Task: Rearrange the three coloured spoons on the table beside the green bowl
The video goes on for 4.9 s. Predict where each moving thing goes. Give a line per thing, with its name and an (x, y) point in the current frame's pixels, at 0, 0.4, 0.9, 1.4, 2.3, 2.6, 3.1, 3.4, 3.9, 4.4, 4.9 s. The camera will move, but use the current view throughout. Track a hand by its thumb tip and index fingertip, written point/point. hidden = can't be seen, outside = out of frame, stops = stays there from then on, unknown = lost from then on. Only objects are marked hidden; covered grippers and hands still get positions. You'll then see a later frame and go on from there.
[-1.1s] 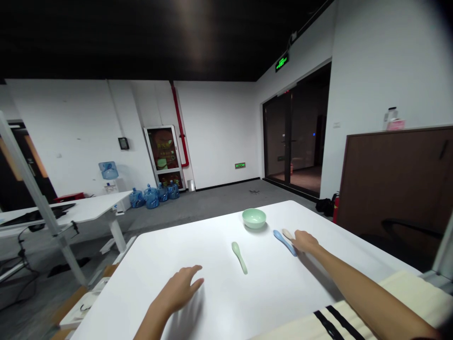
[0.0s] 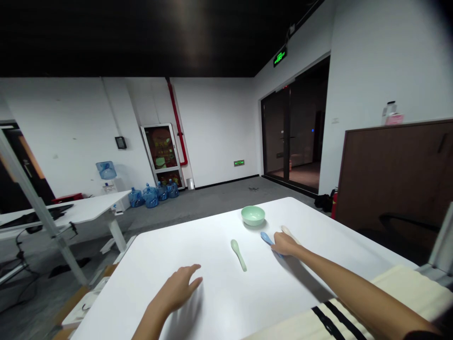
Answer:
beige spoon: (288, 233) (288, 233) (288, 233) (288, 233) (290, 235) (290, 234) (261, 211) (254, 217) (254, 219) stops
right hand: (274, 246)/(278, 246) (270, 242)/(277, 244) (255, 237)/(256, 221) (255, 248)/(256, 232) (292, 240)/(295, 238) (295, 240)/(295, 237) (265, 215)/(267, 216) (254, 217)/(259, 215) (254, 216)/(259, 217) (263, 225)/(266, 217) (269, 236)/(271, 227)

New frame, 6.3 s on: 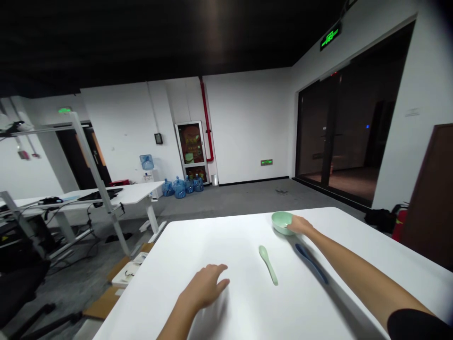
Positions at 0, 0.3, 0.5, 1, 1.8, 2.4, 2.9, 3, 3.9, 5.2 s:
beige spoon: (287, 227) (284, 220) (279, 230) (277, 259) (281, 266) (281, 266) (281, 266) (281, 266) (281, 266) (280, 259)
light green spoon: (268, 263) (268, 263) (268, 263) (268, 263) (268, 263) (271, 249) (324, 248) (327, 249) (343, 267) (343, 267)
right hand: (286, 227)/(291, 223) (286, 222)/(291, 225) (284, 235)/(289, 243) (284, 265)/(286, 268) (270, 258)/(276, 257) (278, 256)/(285, 262) (331, 254)/(333, 254) (334, 256)/(336, 256) (310, 241)/(314, 237) (280, 269)/(284, 264)

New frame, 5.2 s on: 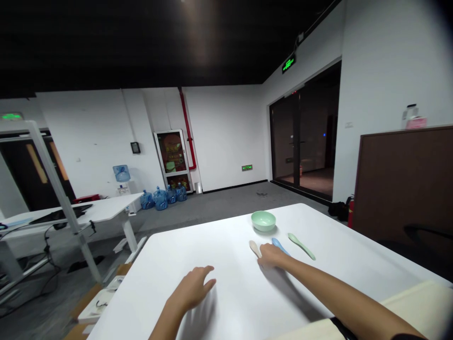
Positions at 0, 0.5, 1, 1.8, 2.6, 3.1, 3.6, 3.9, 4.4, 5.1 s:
beige spoon: (257, 251) (256, 223) (264, 223) (266, 224) (266, 224) (266, 224) (263, 223) (262, 217) (270, 248) (273, 248)
right hand: (259, 262)/(263, 257) (261, 227)/(265, 230) (264, 222)/(270, 220) (270, 228)/(273, 225) (274, 242)/(274, 236) (268, 220)/(271, 221) (266, 224)/(269, 221) (267, 222)/(272, 227) (277, 255)/(278, 252) (279, 257)/(279, 253)

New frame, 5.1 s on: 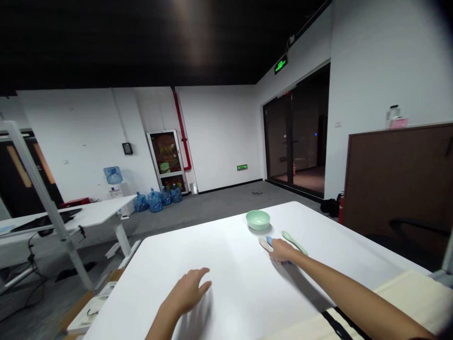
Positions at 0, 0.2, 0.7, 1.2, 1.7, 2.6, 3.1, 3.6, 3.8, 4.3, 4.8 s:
beige spoon: (268, 246) (268, 249) (268, 249) (268, 249) (268, 249) (268, 249) (268, 249) (268, 249) (265, 237) (260, 218) hidden
blue spoon: (272, 243) (274, 245) (275, 245) (251, 252) (251, 255) stops
right hand: (274, 256)/(274, 252) (273, 247)/(275, 247) (279, 247)/(281, 246) (254, 255)/(256, 253) (248, 250)/(254, 250) (269, 247)/(268, 235) (269, 247)/(269, 238) (269, 250)/(274, 248) unknown

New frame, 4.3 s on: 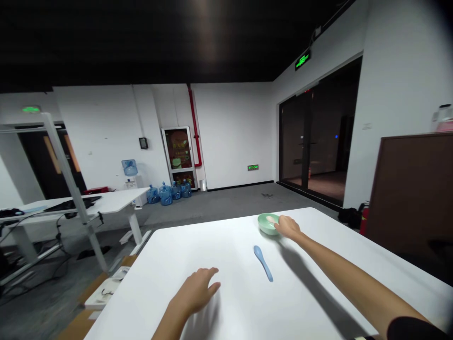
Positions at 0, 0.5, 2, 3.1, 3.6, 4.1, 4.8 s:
beige spoon: (274, 222) hidden (277, 229) (271, 226) (273, 219) (307, 232) (319, 247)

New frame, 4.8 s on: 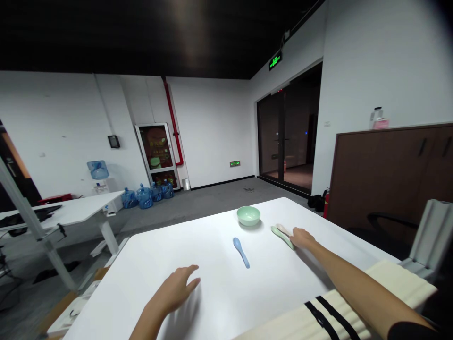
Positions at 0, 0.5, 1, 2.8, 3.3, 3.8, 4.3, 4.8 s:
light green spoon: (282, 237) (282, 237) (280, 234) (266, 245) stops
right hand: (292, 238)/(294, 237) (292, 236)/(294, 237) (285, 240)/(286, 237) (267, 239)/(274, 242) (258, 233)/(259, 224) (257, 249)/(257, 232) (259, 243)/(259, 231) (282, 227)/(289, 229)

